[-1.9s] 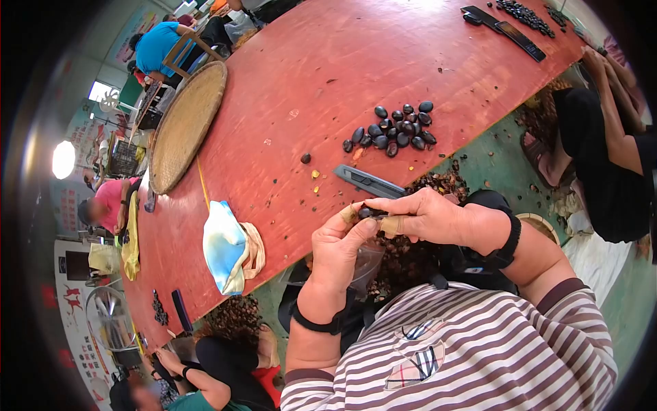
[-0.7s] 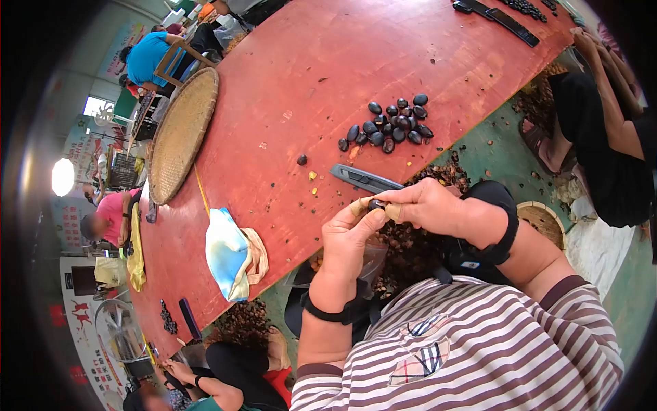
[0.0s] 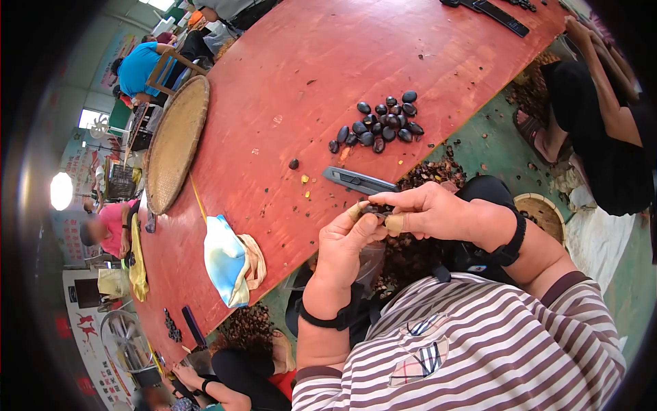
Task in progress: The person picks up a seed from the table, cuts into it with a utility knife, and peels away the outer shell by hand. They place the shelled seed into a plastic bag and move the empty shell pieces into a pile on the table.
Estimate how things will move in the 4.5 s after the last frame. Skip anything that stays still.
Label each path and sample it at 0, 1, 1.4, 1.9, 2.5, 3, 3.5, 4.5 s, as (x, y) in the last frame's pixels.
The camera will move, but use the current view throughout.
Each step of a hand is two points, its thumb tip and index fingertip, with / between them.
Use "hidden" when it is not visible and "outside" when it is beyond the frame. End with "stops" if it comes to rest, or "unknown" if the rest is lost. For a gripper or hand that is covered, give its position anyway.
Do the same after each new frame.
dark oval seed: (374, 210) (371, 214) (370, 219) (370, 225) hidden hidden (375, 240) (368, 226)
small wooden-handled peeling blade: (388, 214) hidden hidden (384, 221) (414, 255) (410, 235) (406, 217) hidden
left hand: (372, 217)/(375, 203) (376, 221)/(376, 209) (377, 227)/(378, 213) (377, 231)/(380, 214) (381, 260)/(389, 262) (395, 303)/(384, 307) (375, 252)/(374, 227) (365, 232)/(373, 219)
right hand: (392, 224)/(373, 203) (386, 222)/(371, 212) (384, 224)/(373, 218) (387, 228)/(373, 222) (391, 254)/(378, 253) (404, 285)/(395, 285) (408, 229)/(396, 212) (383, 239)/(366, 219)

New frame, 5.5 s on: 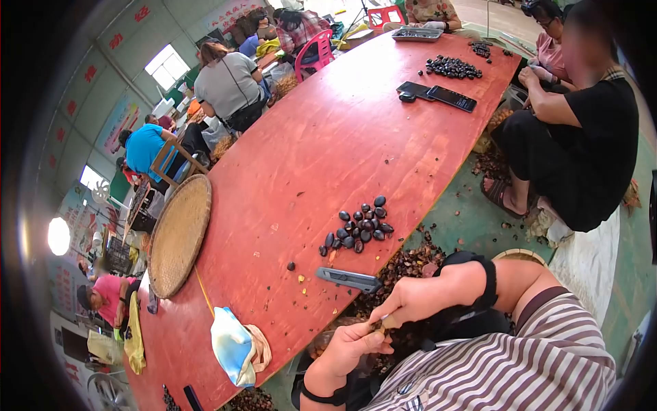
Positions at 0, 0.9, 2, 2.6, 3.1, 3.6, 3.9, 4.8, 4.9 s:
dark oval seed: hidden (361, 324) hidden hidden (355, 322) (354, 311) stops
small wooden-handled peeling blade: (386, 320) (370, 314) hidden hidden (383, 317) (391, 308) (388, 307) (377, 304) (368, 312)
left hand: (377, 335)/(386, 329) (364, 328)/(369, 314) (345, 328)/(353, 327) (359, 334)/(364, 323) (362, 327)/(363, 316) (358, 318)/(356, 301) (352, 317)/(349, 301) (347, 316)/(350, 303) (347, 316)/(354, 305)
right hand: (389, 327)/(374, 322) (376, 323)/(358, 317) (352, 330)/(342, 327) (358, 332)/(352, 331) (363, 319)/(355, 317) (370, 300)/(358, 297) (361, 309)/(351, 305) (379, 312)/(365, 298) (369, 320)/(351, 306)

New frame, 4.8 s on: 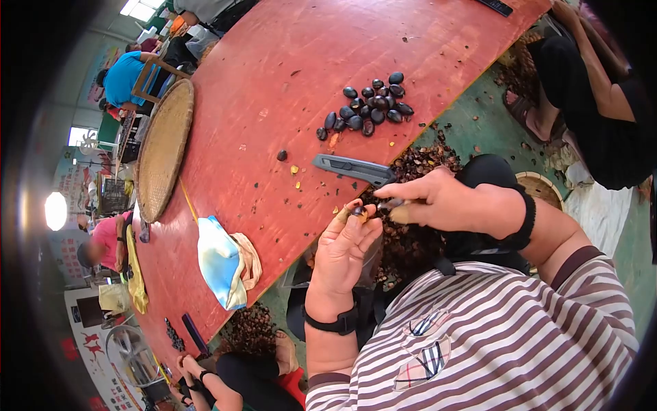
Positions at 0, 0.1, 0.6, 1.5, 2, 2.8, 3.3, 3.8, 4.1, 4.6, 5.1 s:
dark oval seed: (321, 134) (321, 134) (321, 134) (321, 134) (321, 134) (321, 163) (317, 161) (322, 162) (323, 162) (288, 202) (348, 212)
gray utility knife: (353, 170) (353, 170) (353, 170) (351, 168) (358, 167) (355, 160) (347, 159) (355, 161) (367, 164) (338, 164) (344, 163)
small wooden-handled peeling blade: (395, 203) (382, 215) (381, 214) (375, 171) (355, 157) (358, 156) (347, 161) (359, 166) (367, 167) (366, 185) (364, 207)
left hand: (353, 219)/(357, 201) (354, 219)/(362, 203) (364, 224)/(370, 211) (329, 260)/(325, 249) (309, 148)/(300, 144) (324, 166)/(319, 160) (325, 165)/(320, 158) (323, 163)/(320, 159) (324, 163)/(320, 159) (289, 204)/(288, 195) (349, 219)/(347, 201)
right hand: (397, 216)/(378, 194) (384, 226)/(359, 205) (380, 224)/(362, 214) (382, 187)/(385, 170) (370, 174)/(361, 157) (374, 164)/(351, 144) (361, 165)/(340, 145) (373, 163)/(351, 145) (380, 166)/(359, 148) (323, 157)/(311, 136) (378, 215)/(356, 196)

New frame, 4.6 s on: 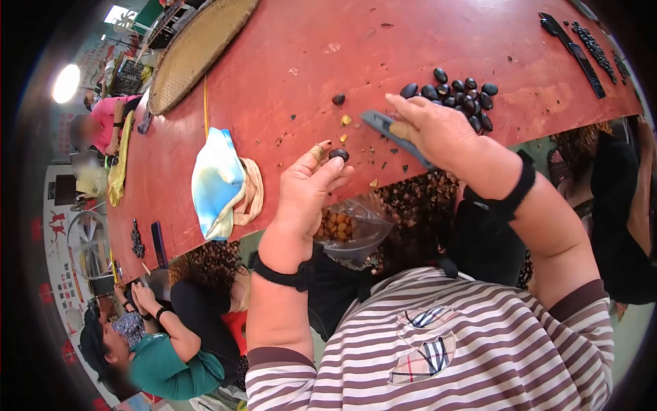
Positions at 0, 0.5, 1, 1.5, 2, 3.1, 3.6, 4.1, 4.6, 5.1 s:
dark oval seed: (339, 156) (407, 201) (420, 217) (423, 212) (420, 212) (424, 205) (431, 229) (422, 211) (410, 203) (416, 206)
small wooden-handled peeling blade: (428, 179) (425, 205) (434, 223) (439, 217) hidden hidden (447, 224) (458, 231) (439, 210) hidden
left hand: (339, 159)/(338, 147) (402, 208)/(404, 186) (420, 223)/(424, 204) (419, 218)/(423, 200) (418, 217)/(423, 204) (429, 208)/(433, 200) (435, 239)/(439, 219) (425, 222)/(428, 198) (407, 212)/(411, 187) (410, 211)/(415, 193)
right hand: (397, 127)/(394, 99) (435, 219)/(422, 188) (436, 239)/(420, 207) (441, 233)/(425, 203) (435, 231)/(419, 206) (434, 219)/(424, 198) (452, 238)/(430, 222) (437, 207)/(419, 194) (437, 227)/(427, 195) (424, 220)/(414, 195)

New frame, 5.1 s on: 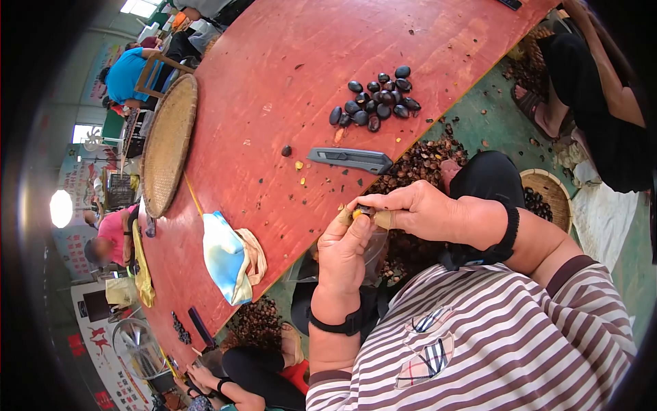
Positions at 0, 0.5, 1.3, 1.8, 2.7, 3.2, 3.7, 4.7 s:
dark oval seed: (362, 212) (365, 210) (375, 218) (372, 216) (370, 209) (371, 208) (375, 206) (377, 221)
small wooden-handled peeling blade: hidden hidden (424, 219) (415, 210) (398, 196) (389, 210) (391, 214) (395, 223)
left hand: (360, 219)/(362, 201) (368, 215)/(365, 198) (378, 225)/(371, 196) (369, 221)/(373, 207) (371, 217)/(368, 195) (373, 221)/(370, 199) (377, 211)/(375, 198) (380, 230)/(381, 212)
right hand: (377, 220)/(359, 204) (378, 214)/(364, 207) (390, 217)/(374, 212) (390, 224)/(369, 212) (404, 210)/(392, 192) (390, 222)/(374, 203) (387, 214)/(373, 205) (402, 234)/(376, 217)

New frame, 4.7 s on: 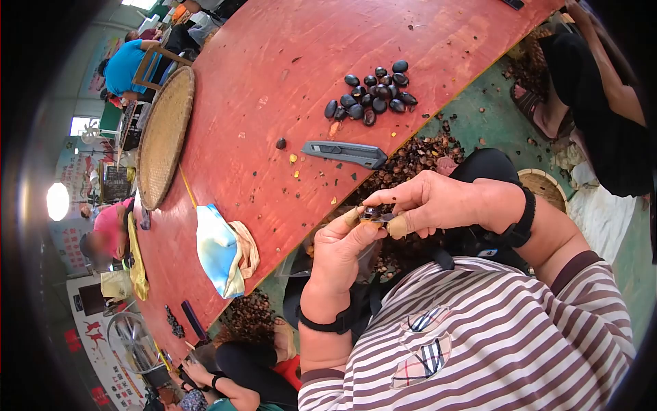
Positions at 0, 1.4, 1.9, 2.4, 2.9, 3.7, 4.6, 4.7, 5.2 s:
dark oval seed: (370, 216) (374, 222) (358, 218) (357, 225) (354, 215) (357, 202) (364, 201) stops
small wooden-handled peeling blade: (388, 218) (386, 216) (371, 212) hidden hidden hidden hidden hidden (408, 208)
left hand: (373, 225)/(374, 207) (377, 231)/(382, 213) (365, 229)/(371, 211) (359, 235)/(366, 219) (350, 224)/(353, 201) (358, 210)/(356, 194) (361, 208)/(360, 192) stops
right hand: (394, 229)/(368, 211) (388, 223)/(370, 215) (373, 219)/(362, 217) (375, 223)/(352, 219) (374, 202)/(362, 191) (367, 209)/(354, 204) (376, 209)/(358, 198) (377, 207)/(359, 198) (384, 201)/(367, 194)

